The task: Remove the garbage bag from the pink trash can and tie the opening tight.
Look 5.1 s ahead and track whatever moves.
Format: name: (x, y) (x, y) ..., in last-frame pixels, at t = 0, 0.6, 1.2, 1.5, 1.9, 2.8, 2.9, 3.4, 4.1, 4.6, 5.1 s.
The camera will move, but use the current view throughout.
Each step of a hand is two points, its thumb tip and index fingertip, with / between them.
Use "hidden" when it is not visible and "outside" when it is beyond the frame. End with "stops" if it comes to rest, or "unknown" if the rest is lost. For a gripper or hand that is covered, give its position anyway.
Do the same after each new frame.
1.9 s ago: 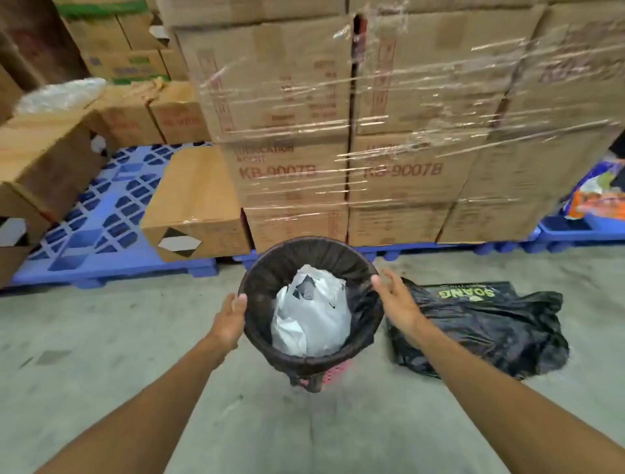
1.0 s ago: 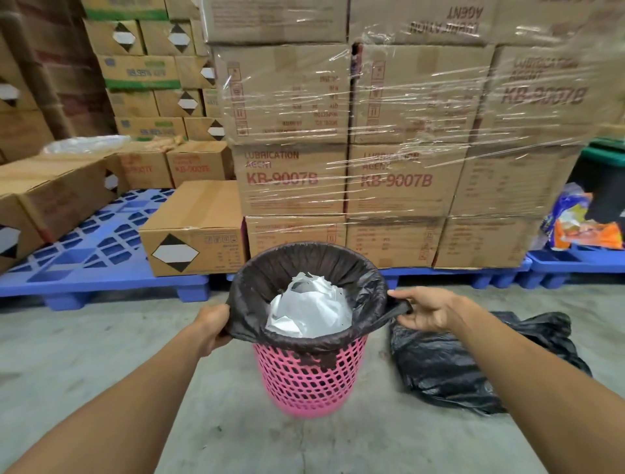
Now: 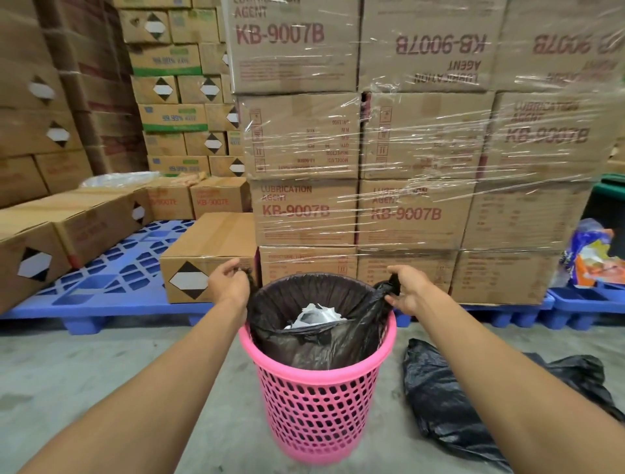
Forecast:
filled black garbage bag: (317, 327) (319, 325) (323, 325) (326, 328) (323, 331) (323, 337) (323, 337) (323, 335) (322, 342) stops
left hand: (242, 273)/(243, 262) (264, 303)/(255, 297) (268, 242)/(274, 239) (281, 255)/(287, 239) (292, 269)/(296, 269) (315, 302)/(302, 281) (314, 294)/(299, 279) (321, 290)/(306, 286) (259, 309)/(250, 316) (279, 263)/(282, 278) (304, 275)/(306, 272)
right hand: (386, 271)/(387, 272) (398, 274)/(399, 263) (406, 292)/(407, 294) (372, 224)/(367, 230) (336, 256)/(338, 252) (321, 271)/(326, 264) (322, 279)/(324, 277) (318, 273)/(316, 287) (385, 317)/(379, 313) (348, 291)/(350, 300) (322, 277)/(324, 283)

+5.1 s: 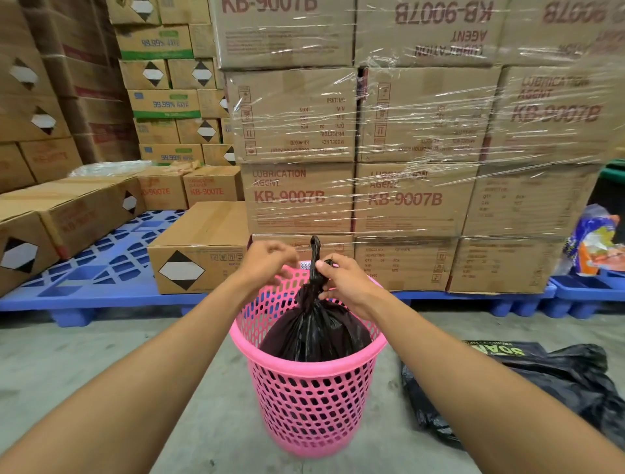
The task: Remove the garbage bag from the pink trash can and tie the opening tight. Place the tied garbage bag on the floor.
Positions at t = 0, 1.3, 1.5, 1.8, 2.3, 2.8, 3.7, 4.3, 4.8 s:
filled black garbage bag: (314, 334) (309, 275) (284, 249) (213, 251) (162, 344) (177, 401) (224, 345) stops
empty black garbage bag: (508, 399) (508, 399) (508, 399) (508, 399) (508, 399) (508, 399) (508, 399) (508, 399) (540, 393)
pink perforated trash can: (310, 371) (314, 378) (319, 374) (334, 364) (335, 363) (332, 363) (332, 361) (335, 354) (335, 354)
left hand: (296, 262)/(298, 259) (253, 176)/(246, 179) (219, 149)/(214, 153) (196, 140)/(183, 137) (144, 241)/(139, 241) (173, 299)/(161, 296) (288, 319)/(280, 302) (469, 322)/(474, 309) (445, 380)/(409, 358)
right hand: (316, 264)/(318, 270) (322, 365)/(333, 363) (320, 365)/(336, 368) (333, 357)/(355, 369) (335, 359)/(351, 371) (331, 359)/(354, 369) (374, 348)/(383, 339) (475, 327)/(473, 313) (544, 400)/(588, 401)

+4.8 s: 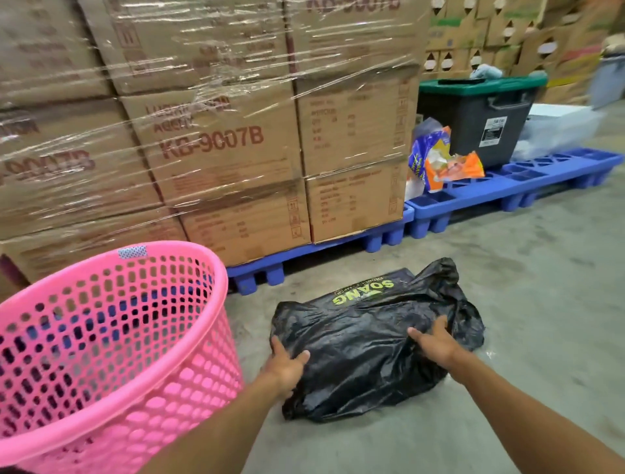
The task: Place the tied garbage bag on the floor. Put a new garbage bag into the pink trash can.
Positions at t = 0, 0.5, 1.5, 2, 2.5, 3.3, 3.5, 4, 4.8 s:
empty black garbage bag: (371, 347) (353, 366) (224, 187) outside outside (22, 356) outside outside (32, 403)
left hand: (310, 348)/(275, 334) (283, 345)/(273, 334) (169, 61)/(153, 43) outside outside outside outside outside outside
right hand: (406, 331)/(443, 315) (421, 341)/(423, 335) (437, 115)/(422, 88) outside/(173, 31) (110, 290)/(138, 261) (174, 273)/(164, 265) (215, 259)/(181, 262) (133, 309)/(195, 287) (200, 367)/(202, 292)

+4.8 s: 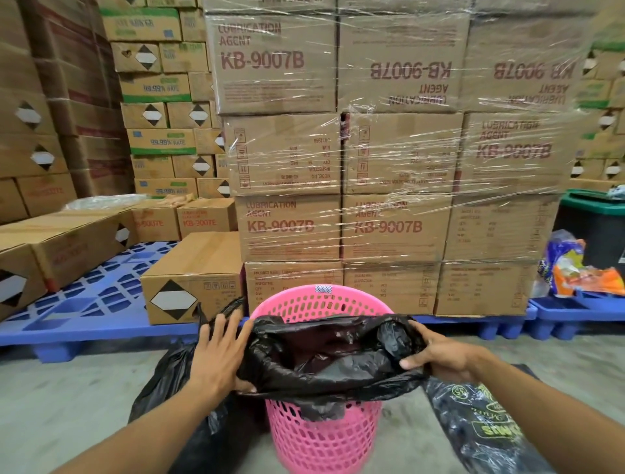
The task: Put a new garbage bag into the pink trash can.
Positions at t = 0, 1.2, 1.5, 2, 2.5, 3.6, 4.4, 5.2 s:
empty black garbage bag: (330, 360) (329, 353) (327, 353) (327, 357) (329, 359) (343, 361) (347, 366) (351, 371)
left hand: (254, 384)/(246, 314) (258, 298)/(255, 300) (261, 295)/(263, 290) (284, 288)/(274, 287) (282, 287)/(282, 290) (301, 310)/(302, 316) (331, 354)/(319, 346) (323, 382)/(314, 372)
right hand: (402, 375)/(390, 328) (399, 297)/(402, 304) (396, 296)/(394, 302) (370, 283)/(377, 298) (377, 297)/(378, 303) (377, 308)/(381, 318) (363, 332)/(368, 329) (372, 376)/(369, 364)

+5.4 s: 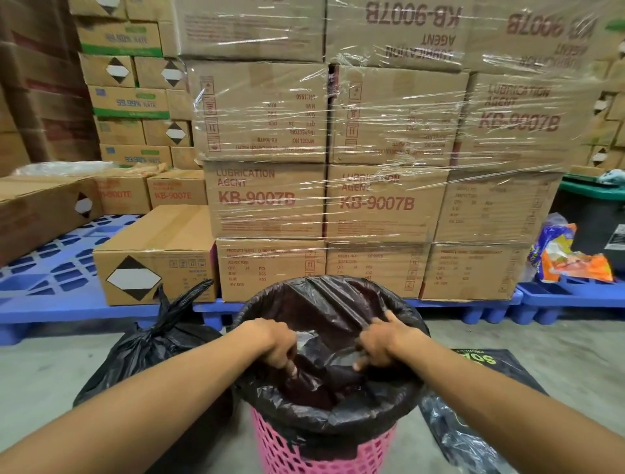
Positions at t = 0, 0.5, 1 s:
left hand: (298, 372)/(285, 357) (279, 316)/(274, 307) (246, 303)/(243, 306)
right hand: (360, 368)/(368, 349) (336, 383)/(343, 380) (411, 323)/(401, 306)

